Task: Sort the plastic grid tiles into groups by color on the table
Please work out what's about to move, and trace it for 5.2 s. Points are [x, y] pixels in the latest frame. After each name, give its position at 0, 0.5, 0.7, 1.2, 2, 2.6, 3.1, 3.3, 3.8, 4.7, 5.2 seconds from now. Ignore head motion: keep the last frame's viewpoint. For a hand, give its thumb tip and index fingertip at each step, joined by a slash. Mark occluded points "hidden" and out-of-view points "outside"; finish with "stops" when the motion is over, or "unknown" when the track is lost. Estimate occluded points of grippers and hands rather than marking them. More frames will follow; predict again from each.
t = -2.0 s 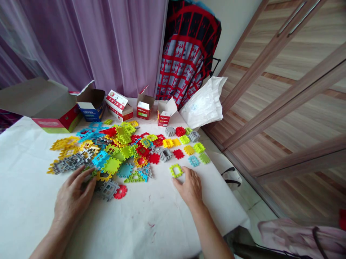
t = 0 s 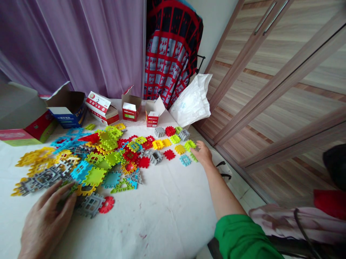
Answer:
solid green square tile: [113, 159] [113, 159] [113, 159] [113, 159] [113, 159] [113, 159] [113, 159] [109, 160] [119, 159] [170, 168] [171, 168]
right hand: [191, 149]/[196, 141] [189, 149]/[195, 141] [190, 150]/[195, 141] [190, 150]/[196, 141] [168, 169]/[163, 168] [167, 170]/[163, 169] [116, 169]/[116, 165] [108, 167]/[110, 164] [125, 165]/[124, 164] [175, 170]/[175, 166] [174, 173]/[177, 163]

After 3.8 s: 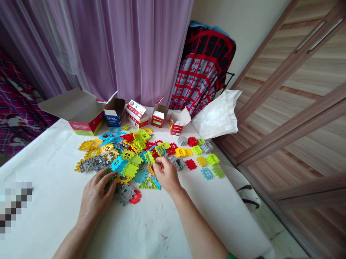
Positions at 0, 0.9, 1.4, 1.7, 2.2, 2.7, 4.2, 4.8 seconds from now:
solid green square tile: [149, 158] [192, 177] [192, 177] [193, 176] [195, 176] stops
right hand: [155, 164]/[154, 163] [197, 179]/[197, 176] [195, 182]/[198, 173] [194, 184]/[198, 174] [197, 182]/[202, 173] [197, 182]/[201, 175] [198, 182]/[201, 175] [208, 179]/[204, 178]

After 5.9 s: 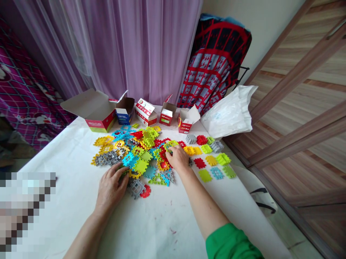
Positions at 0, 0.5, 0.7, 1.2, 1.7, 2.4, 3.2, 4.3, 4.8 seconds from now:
green window tile: [168, 148] [168, 146] [164, 152] [164, 167] [164, 176] [165, 176] [226, 158] stops
right hand: [168, 152]/[168, 150] [167, 152]/[167, 150] [170, 156]/[168, 157] [172, 167]/[169, 168] [171, 180]/[169, 182] [169, 182]/[169, 175] [230, 164]/[235, 163] [227, 159]/[230, 156] [227, 161]/[229, 156]

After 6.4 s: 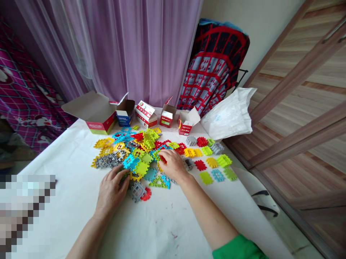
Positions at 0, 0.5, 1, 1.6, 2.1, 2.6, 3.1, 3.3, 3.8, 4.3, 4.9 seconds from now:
green window tile: hidden [159, 154] [162, 161] [159, 163] [168, 157] [207, 149] stops
right hand: [161, 161]/[157, 155] [160, 160]/[155, 154] [164, 150]/[160, 146] [159, 170]/[162, 159] [171, 164]/[174, 155] [209, 153]/[212, 148] [209, 151]/[212, 146] [209, 152]/[211, 147] [210, 152]/[212, 147] [193, 170]/[188, 169] [180, 184]/[176, 183]

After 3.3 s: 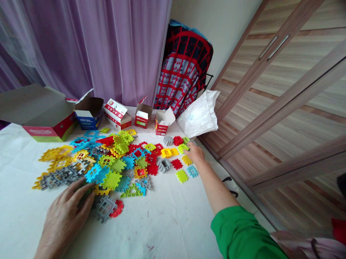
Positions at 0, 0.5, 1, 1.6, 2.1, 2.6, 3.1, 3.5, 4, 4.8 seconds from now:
solid green square tile: [111, 181] [111, 181] [111, 181] [111, 181] [111, 181] [111, 181] [111, 181] [111, 181] [114, 181] [138, 184]
left hand: [92, 194]/[94, 187] [92, 194]/[93, 187] [92, 194]/[94, 186] [91, 191]/[93, 182] [91, 189]/[93, 181] [92, 191]/[95, 183] [91, 193]/[91, 186] [85, 194]/[89, 187] [86, 196]/[90, 189] [89, 196]/[92, 190]
right hand: [184, 150]/[186, 145] [185, 150]/[187, 146] [169, 171]/[165, 171] [157, 188]/[153, 188] [157, 190]/[153, 189] [157, 192]/[153, 192] [157, 192]/[153, 192] [152, 192]/[147, 191] [119, 186]/[113, 180] [146, 178]/[142, 173]

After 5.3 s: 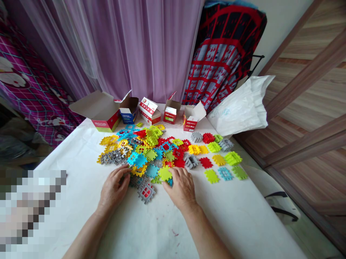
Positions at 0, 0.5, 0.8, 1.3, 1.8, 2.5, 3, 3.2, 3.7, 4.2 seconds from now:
solid green square tile: [165, 173] [164, 173] [180, 171] [213, 174] stops
right hand: [165, 180]/[167, 172] [165, 178]/[168, 172] [182, 177]/[186, 169] [217, 180]/[221, 173] [215, 180]/[217, 173] stops

